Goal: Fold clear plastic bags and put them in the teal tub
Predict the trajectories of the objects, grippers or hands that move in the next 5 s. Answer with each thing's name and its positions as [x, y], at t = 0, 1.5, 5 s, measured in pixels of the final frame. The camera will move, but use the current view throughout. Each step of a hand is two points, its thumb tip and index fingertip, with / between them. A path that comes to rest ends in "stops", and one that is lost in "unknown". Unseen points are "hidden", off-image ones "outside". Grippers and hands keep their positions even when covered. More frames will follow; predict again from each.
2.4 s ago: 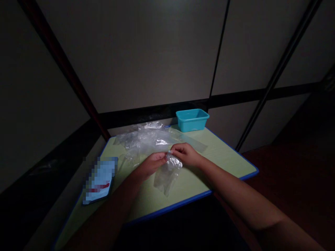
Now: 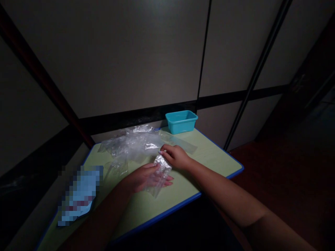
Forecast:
clear plastic bag: [159, 173] [169, 144] [182, 130]
left hand: [164, 165]/[166, 168] [159, 162]/[160, 164] unknown
right hand: [161, 153]/[162, 156] [176, 128]/[176, 129] [191, 118]/[190, 122]

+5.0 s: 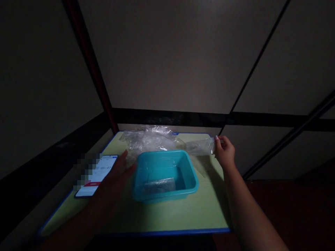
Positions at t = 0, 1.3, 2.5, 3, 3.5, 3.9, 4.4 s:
clear plastic bag: [200, 146] [169, 160] [162, 184] [161, 185] [163, 185] [165, 185] [166, 185]
right hand: [215, 137]/[213, 140] [183, 137]/[182, 140] [197, 150]/[196, 142] [198, 150]/[196, 142] [197, 150]/[195, 142] [197, 149]/[195, 142] [197, 149]/[197, 139]

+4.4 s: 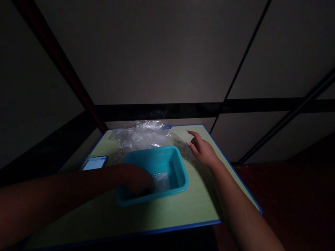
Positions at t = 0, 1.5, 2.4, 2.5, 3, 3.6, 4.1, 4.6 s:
teal plastic tub: [153, 175] [153, 175] [149, 177] [147, 181] [144, 162] [174, 135] [200, 132] [196, 131]
clear plastic bag: [158, 183] hidden [149, 181] [149, 181] [149, 181] [149, 181] hidden hidden
left hand: [140, 193]/[144, 200] [162, 180]/[161, 185] [122, 155]/[123, 155] [126, 156]/[127, 157] [124, 153]/[125, 157] [133, 158]/[133, 158] [134, 161]/[134, 160] [138, 165]/[138, 165]
right hand: [189, 144]/[188, 132] [187, 144]/[186, 134] [175, 152]/[183, 164] [174, 153]/[183, 163] [186, 152]/[184, 141] [193, 141]/[199, 137] [213, 132]/[216, 133] [211, 128]/[209, 126]

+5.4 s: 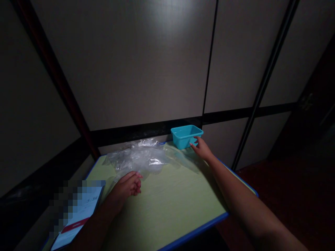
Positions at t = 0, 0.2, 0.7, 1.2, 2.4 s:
right hand: [190, 144]/[192, 138] [186, 150]/[189, 146] [185, 160]/[188, 155] [187, 162]/[190, 161] [188, 158]/[189, 158]

